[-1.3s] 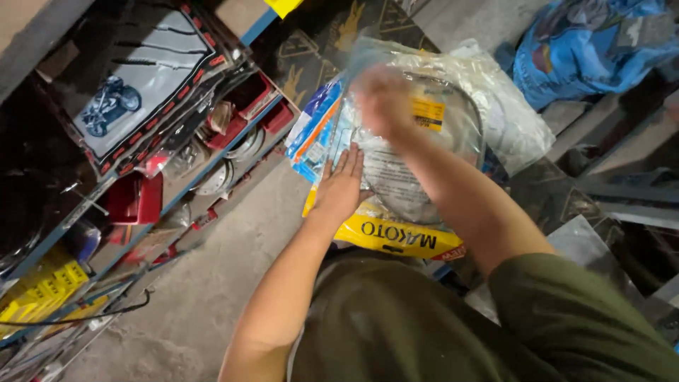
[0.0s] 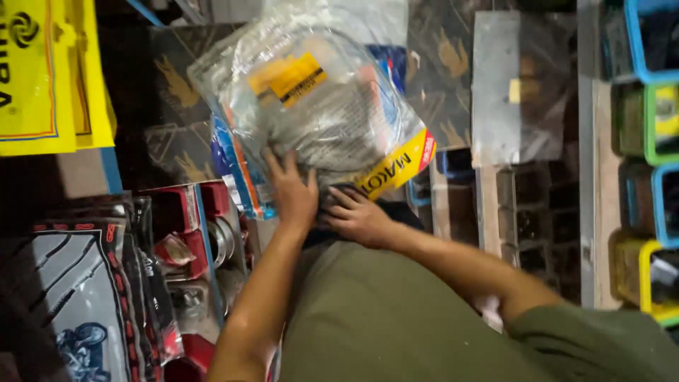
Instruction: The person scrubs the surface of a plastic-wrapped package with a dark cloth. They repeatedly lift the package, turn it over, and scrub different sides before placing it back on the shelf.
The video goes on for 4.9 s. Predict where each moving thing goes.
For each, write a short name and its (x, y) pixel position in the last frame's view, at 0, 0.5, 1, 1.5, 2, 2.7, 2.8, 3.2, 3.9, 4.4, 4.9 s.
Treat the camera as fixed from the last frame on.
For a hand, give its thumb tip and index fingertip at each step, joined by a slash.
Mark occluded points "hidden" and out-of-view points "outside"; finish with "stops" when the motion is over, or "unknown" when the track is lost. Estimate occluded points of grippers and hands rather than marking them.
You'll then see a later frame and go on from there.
dark cloth: (337, 198) (310, 159) (404, 2) (359, 5) (327, 27) (253, 139) (254, 145) (331, 107) (390, 106) (355, 68) (335, 112)
clear Makoto cable package with yellow header: (316, 111) (306, 147) (379, 77) (382, 93) (342, 119) (340, 127) (341, 128) (350, 145) (373, 118) (405, 71) (391, 76)
clear Makoto cable package with yellow header: hidden hidden (274, 117) (274, 117) (274, 117) (274, 117) (274, 117) (274, 117) (314, 114) (357, 50) (340, 56)
left hand: (312, 186)/(292, 158) (286, 151)/(277, 150) (385, 113)/(362, 95) (345, 134)/(330, 135) (317, 171)/(295, 165) (338, 180)/(303, 164) (335, 186)/(301, 162) (324, 188)/(296, 161) (299, 155)/(267, 149) (336, 114)/(303, 97) (315, 127)/(293, 104)
right hand: (338, 220)/(328, 216) (341, 190)/(328, 175) (420, 67)/(409, 44) (322, 65)/(307, 48) (306, 69)/(296, 60) (246, 160)/(226, 148) (267, 137)/(248, 137) (313, 138)/(301, 118) (370, 146)/(359, 119) (356, 93)/(343, 79) (356, 112)/(334, 84)

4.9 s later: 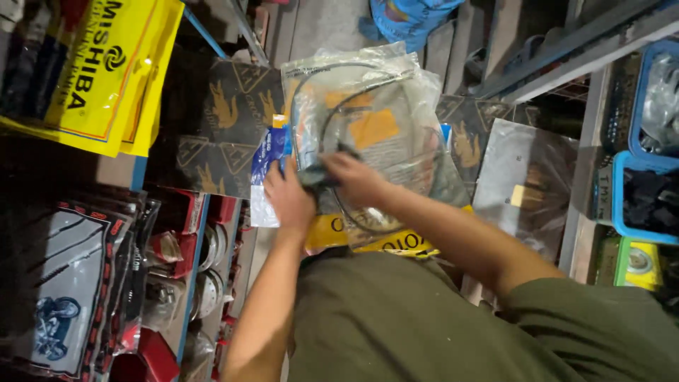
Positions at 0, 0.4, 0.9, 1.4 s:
dark cloth: (324, 175) (329, 173) (318, 207) (334, 165)
clear Makoto cable package with yellow header: (382, 159) (380, 165) (341, 151) (342, 158)
clear Makoto cable package with yellow header: (334, 138) (319, 140) (296, 153) hidden
left hand: (303, 182)/(290, 158) (340, 199)/(321, 180) (299, 168)/(300, 173) (302, 185)/(306, 183)
right hand: (344, 179)/(329, 153) (344, 176)/(348, 165) (333, 234)/(326, 214) (340, 173)/(333, 150)

